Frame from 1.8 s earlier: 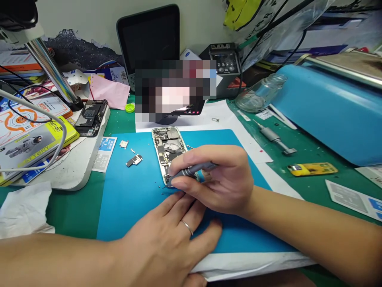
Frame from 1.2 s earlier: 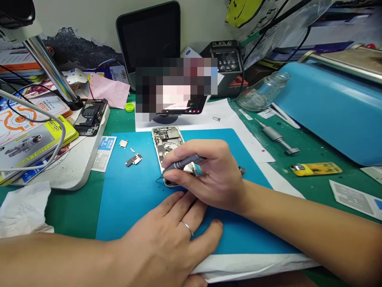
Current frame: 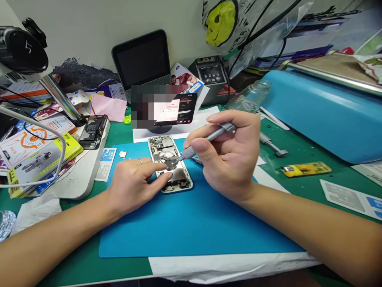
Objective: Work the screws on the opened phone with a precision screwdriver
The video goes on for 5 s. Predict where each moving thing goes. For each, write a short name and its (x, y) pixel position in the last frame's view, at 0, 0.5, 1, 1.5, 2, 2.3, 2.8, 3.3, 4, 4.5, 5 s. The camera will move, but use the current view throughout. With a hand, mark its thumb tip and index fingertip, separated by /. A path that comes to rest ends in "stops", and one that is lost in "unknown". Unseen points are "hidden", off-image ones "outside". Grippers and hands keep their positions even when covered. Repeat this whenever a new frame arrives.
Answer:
light gray precision screwdriver: (204, 141) (198, 144) (198, 145) (196, 144) (200, 143) (198, 143) (196, 144) (197, 145) (194, 145) (194, 145) (197, 144)
left hand: (170, 171)/(168, 170) (168, 171)/(170, 173) (169, 172)/(169, 175) (169, 171)/(170, 175) (168, 172)/(170, 174) (168, 173)/(170, 175) (167, 172)/(170, 173) (167, 172)/(170, 174) (166, 170)/(169, 173) (168, 172)/(169, 170) (157, 170)/(161, 168)
right hand: (191, 141)/(208, 125) (183, 145)/(198, 132) (181, 147)/(195, 132) (182, 146)/(195, 133) (183, 144)/(197, 131) (183, 145)/(197, 132) (182, 146)/(196, 131) (182, 146)/(194, 134) (183, 150)/(193, 133) (183, 149)/(191, 132) (185, 147)/(198, 121)

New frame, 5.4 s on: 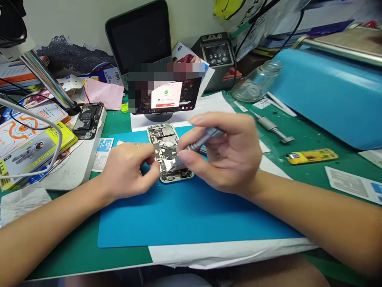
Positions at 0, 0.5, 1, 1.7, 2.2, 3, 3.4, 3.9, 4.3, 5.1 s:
light gray precision screwdriver: (200, 143) (185, 154) (184, 154) (177, 162) stops
left hand: (156, 161)/(149, 168) (163, 168)/(151, 172) stops
right hand: (178, 155)/(190, 126) (170, 163)/(169, 143) (170, 163)/(168, 144) (175, 169)/(160, 156) (175, 171)/(160, 160) (172, 169)/(160, 159) (172, 172)/(159, 157) (173, 169)/(160, 155) (171, 172)/(157, 157) (175, 168)/(157, 159)

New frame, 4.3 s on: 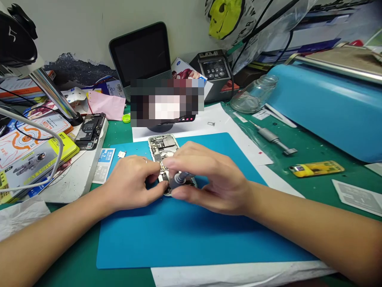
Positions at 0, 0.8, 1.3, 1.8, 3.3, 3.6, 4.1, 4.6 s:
light gray precision screwdriver: (179, 179) (179, 177) (177, 179) (181, 178) (208, 109) (195, 137) (188, 145) (188, 145)
dark gray precision screwdriver: hidden hidden hidden hidden (216, 166) (216, 166) (204, 160) (205, 154)
left hand: (165, 181)/(150, 186) (166, 180)/(152, 186) (164, 180)/(155, 186) (165, 179)/(154, 186) (160, 175)/(147, 185) (152, 158)/(140, 173) (154, 160)/(141, 175) (155, 159)/(145, 174)
right hand: (174, 188)/(161, 174) (178, 184)/(160, 175) (174, 183)/(160, 178) (177, 183)/(160, 176) (204, 120)/(190, 99) (194, 140)/(182, 135) (197, 157)/(205, 160) (197, 149)/(205, 156)

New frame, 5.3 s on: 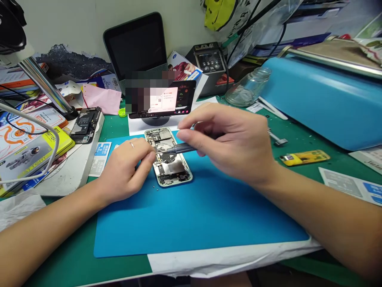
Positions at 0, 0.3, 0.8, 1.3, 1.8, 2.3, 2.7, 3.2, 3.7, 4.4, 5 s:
dark gray precision screwdriver: (190, 146) (189, 131) (174, 162) (195, 135) (190, 132) (188, 136) (182, 141) (186, 137) stops
left hand: (153, 155)/(151, 168) (156, 158)/(155, 171) (155, 153)/(145, 169) (162, 161)/(161, 164) (162, 162)/(162, 162) (155, 156)/(158, 158) (157, 161)/(161, 161) (162, 164)/(163, 166) stops
right hand: (174, 135)/(179, 135) (192, 126)/(198, 102) (168, 174)/(164, 159) (181, 142)/(192, 122) (181, 136)/(192, 118) (177, 141)/(184, 122) (173, 147)/(175, 129) (175, 143)/(182, 124) (176, 141)/(185, 121) (176, 141)/(185, 120) (169, 147)/(183, 121)

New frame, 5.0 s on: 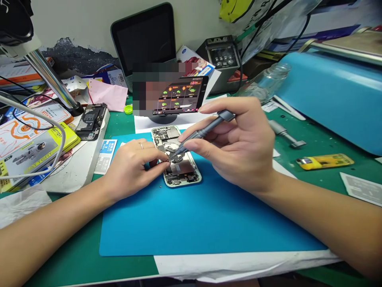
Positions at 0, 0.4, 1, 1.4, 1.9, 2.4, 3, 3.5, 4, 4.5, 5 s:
dark gray precision screwdriver: (201, 133) (195, 132) (195, 131) (198, 129) (201, 133) (198, 147) (194, 152) (192, 154) stops
left hand: (168, 162)/(168, 165) (165, 159)/(164, 163) (168, 159)/(165, 164) (165, 151)/(156, 172) (164, 157)/(160, 166) (171, 173)/(158, 175) stops
right hand: (179, 145)/(197, 118) (181, 145)/(190, 116) (177, 143)/(189, 118) (181, 139)/(193, 114) (188, 140)/(196, 109) (186, 158)/(181, 137) (184, 158)/(176, 141) (184, 163)/(173, 142) (187, 159)/(170, 143) (186, 162)/(173, 152) (186, 164)/(169, 146)

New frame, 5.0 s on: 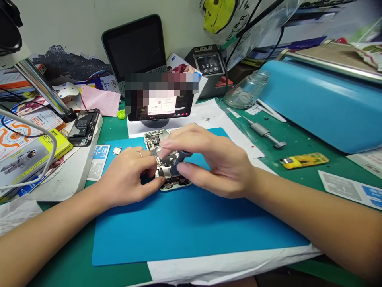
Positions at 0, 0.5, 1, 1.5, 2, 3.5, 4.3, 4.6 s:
dark gray precision screwdriver: (178, 162) (178, 159) (178, 163) (185, 161) (174, 170) (193, 139) stops
left hand: (163, 175)/(149, 181) (163, 175)/(150, 181) (162, 175)/(150, 181) (153, 157)/(144, 174) (153, 158)/(146, 176) (163, 167)/(165, 170) stops
right hand: (175, 169)/(157, 153) (171, 169)/(156, 157) (172, 167)/(155, 154) (172, 174)/(172, 151) (165, 184)/(166, 169) (174, 145)/(190, 130) (174, 147)/(189, 129) (173, 146)/(188, 127)

